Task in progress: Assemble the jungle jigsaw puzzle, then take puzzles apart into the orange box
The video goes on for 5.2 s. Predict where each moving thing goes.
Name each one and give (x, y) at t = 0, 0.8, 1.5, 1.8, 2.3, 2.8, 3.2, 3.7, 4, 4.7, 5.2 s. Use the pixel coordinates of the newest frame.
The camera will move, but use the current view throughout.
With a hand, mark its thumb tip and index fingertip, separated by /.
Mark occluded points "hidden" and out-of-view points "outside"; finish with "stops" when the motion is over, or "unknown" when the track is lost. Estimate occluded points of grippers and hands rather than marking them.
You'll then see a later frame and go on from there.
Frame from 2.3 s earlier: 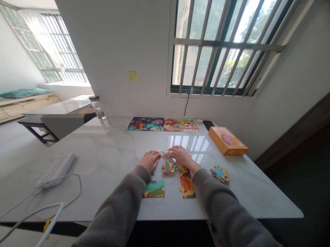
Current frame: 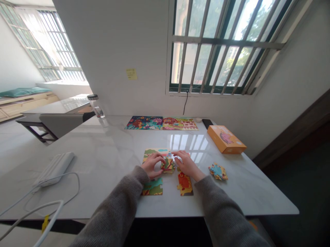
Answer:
green, yellow and brown puzzle piece: (168, 163) (169, 159) (168, 158) (169, 160) (168, 158) (168, 158) (171, 163) (170, 160) (170, 160) (171, 162) (181, 157)
red and orange puzzle piece: hidden hidden hidden hidden hidden hidden hidden (185, 158) (185, 159) (192, 151) (192, 151)
left hand: (162, 170)/(164, 164) (162, 163)/(165, 160) (166, 164)/(166, 154) (165, 166)/(168, 159) (166, 164)/(165, 158) (167, 164)/(166, 155) (167, 168)/(170, 161) (168, 167)/(167, 161) (167, 166)/(167, 161) (168, 168)/(167, 163) (168, 168)/(171, 162)
right hand: (176, 158)/(170, 154) (172, 157)/(172, 152) (171, 157)/(173, 153) (173, 155)/(171, 153) (171, 163)/(169, 154) (171, 162)/(172, 149) (174, 160)/(170, 154) (189, 152)/(183, 146) (189, 161)/(181, 162) (179, 166)/(176, 154) (186, 162)/(184, 154)

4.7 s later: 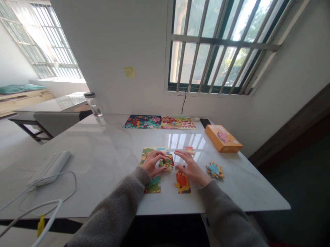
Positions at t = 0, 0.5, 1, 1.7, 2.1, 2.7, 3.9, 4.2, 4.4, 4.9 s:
green, yellow and brown puzzle piece: (169, 161) (179, 156) (179, 160) stops
left hand: (166, 167)/(165, 161) (166, 167)/(169, 161) (166, 168)/(170, 167) (170, 163)/(175, 163) (178, 162)/(183, 158) (179, 164)/(185, 164) (160, 157)/(163, 156) stops
right hand: (177, 165)/(174, 153) (184, 161)/(181, 153) (185, 163)/(180, 160) (181, 191)/(176, 177) (181, 192)/(176, 179) (183, 192)/(179, 179) (187, 151)/(187, 148) (189, 151)/(188, 143) (189, 151)/(191, 143) (188, 152)/(187, 146)

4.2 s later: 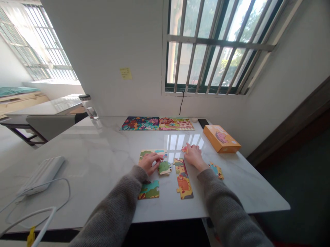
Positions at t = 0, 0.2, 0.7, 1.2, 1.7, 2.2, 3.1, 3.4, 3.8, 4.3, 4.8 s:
red and orange puzzle piece: (186, 150) (186, 150) (186, 151) (172, 158) (170, 166) (176, 189) stops
left hand: (159, 161)/(163, 161) (159, 161)/(163, 161) (159, 161)/(163, 161) (165, 166)/(167, 156) (166, 174)/(171, 165) (169, 196)/(175, 188) (170, 194)/(175, 188) (163, 172)/(164, 163) (161, 173)/(164, 165) (160, 174)/(162, 167) (158, 171)/(161, 166)
right hand: (187, 153)/(187, 144) (187, 153)/(189, 144) (187, 154)/(185, 148) (171, 152)/(173, 152) (176, 154)/(174, 154) (183, 178)/(178, 179) (183, 198)/(177, 195) (184, 197)/(178, 194) (184, 197)/(178, 193) (183, 197)/(178, 192) (184, 189)/(176, 184)

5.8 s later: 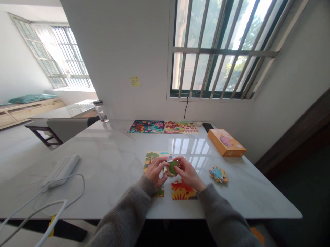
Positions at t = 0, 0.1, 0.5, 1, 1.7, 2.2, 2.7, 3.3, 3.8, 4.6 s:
red and orange puzzle piece: (178, 191) (178, 191) (178, 191) (178, 191) (178, 191) (178, 191) (178, 191) (178, 191) (178, 191) (187, 189)
green treetop puzzle piece: (173, 167) (173, 167) (173, 167) (170, 164) (179, 153) (182, 157) (182, 157) (182, 158) (182, 158) (189, 156)
right hand: (174, 166)/(173, 161) (174, 166)/(174, 162) (172, 169)/(173, 156) (176, 167)/(173, 156) (182, 156)/(180, 150) (184, 158)/(182, 154) (187, 159)/(182, 156) (180, 170)/(181, 161) (179, 178)/(178, 165) (188, 174)/(184, 163)

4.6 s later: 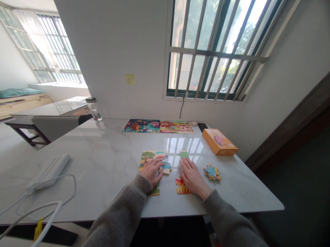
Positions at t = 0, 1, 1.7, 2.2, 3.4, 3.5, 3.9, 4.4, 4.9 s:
blue and cream puzzle piece: (167, 166) (168, 162) (170, 162) (169, 165) (172, 160) (172, 156) stops
left hand: (161, 173)/(165, 165) (163, 174)/(167, 165) (165, 172)/(167, 163) (161, 166)/(166, 164) (162, 167)/(164, 159) (161, 166)/(163, 160) (163, 167)/(167, 164) (164, 157)/(167, 156) (165, 158)/(169, 156)
right hand: (183, 172)/(179, 162) (170, 165)/(168, 158) (171, 163)/(170, 156) (171, 165)/(168, 157) (172, 163)/(169, 156) (173, 159)/(170, 153) (173, 157)/(169, 153) (172, 157)/(168, 153) (175, 154)/(169, 148)

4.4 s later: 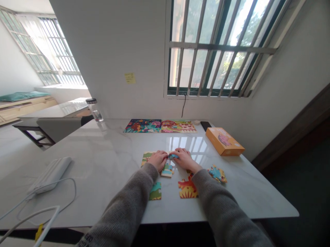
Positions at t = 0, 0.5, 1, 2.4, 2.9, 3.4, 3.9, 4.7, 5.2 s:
pink and pale blue puzzle piece: hidden hidden hidden (162, 156) (159, 156) (155, 155) (155, 155) hidden hidden
blue and cream puzzle piece: (173, 156) (173, 156) (174, 156) (172, 156) (169, 156) (164, 156) (164, 155) hidden hidden
turquoise and green puzzle piece: (167, 169) (167, 169) (167, 169) (146, 152) (140, 154) (136, 153) (142, 151) (166, 159) (169, 162)
green and teal joined puzzle section: (155, 188) (155, 188) (155, 188) (145, 178) (142, 179) (133, 178) (134, 172) stops
left hand: (166, 158)/(169, 157) (167, 160)/(171, 157) (166, 159)/(169, 158) (147, 158)/(146, 152) (142, 157)/(140, 153) (139, 157)/(135, 152) (143, 159)/(143, 153) (160, 163)/(164, 159) (163, 169)/(168, 161)
right hand: (174, 158)/(170, 154) (177, 155)/(171, 148) (182, 155)/(177, 153) (181, 160)/(176, 157) (178, 160)/(173, 158) (174, 161)/(169, 159) (173, 160)/(168, 156) (170, 160)/(168, 151) (171, 160)/(169, 154)

